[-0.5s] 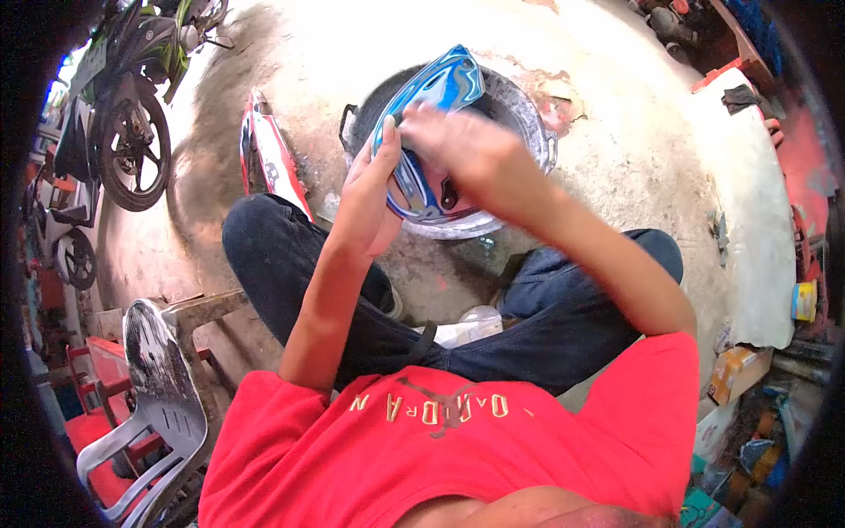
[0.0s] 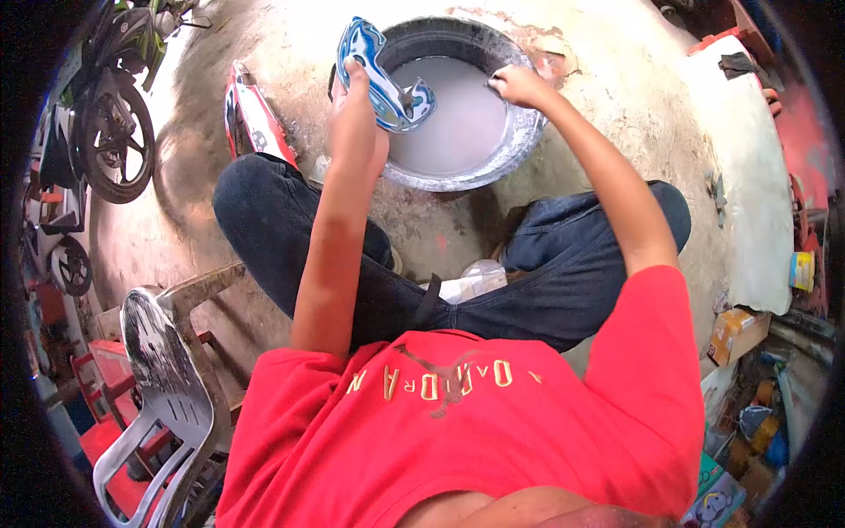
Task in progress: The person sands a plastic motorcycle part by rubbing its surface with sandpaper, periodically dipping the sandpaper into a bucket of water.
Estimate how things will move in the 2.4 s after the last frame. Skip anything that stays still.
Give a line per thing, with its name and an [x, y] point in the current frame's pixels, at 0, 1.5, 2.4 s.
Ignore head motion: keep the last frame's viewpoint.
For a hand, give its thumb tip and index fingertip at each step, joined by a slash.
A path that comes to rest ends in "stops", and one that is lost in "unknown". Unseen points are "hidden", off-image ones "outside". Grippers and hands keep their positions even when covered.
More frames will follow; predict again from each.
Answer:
blue and white plastic motorcycle fairing: [383, 90] [408, 59] [416, 46]
small piece of sandpaper: [495, 83] [453, 33] [465, 23]
left hand: [349, 63]/[362, 57] [378, 45]/[390, 34] [378, 22]/[412, 11]
right hand: [489, 82]/[494, 82] [464, 39]/[451, 26] [492, 47]/[460, 24]

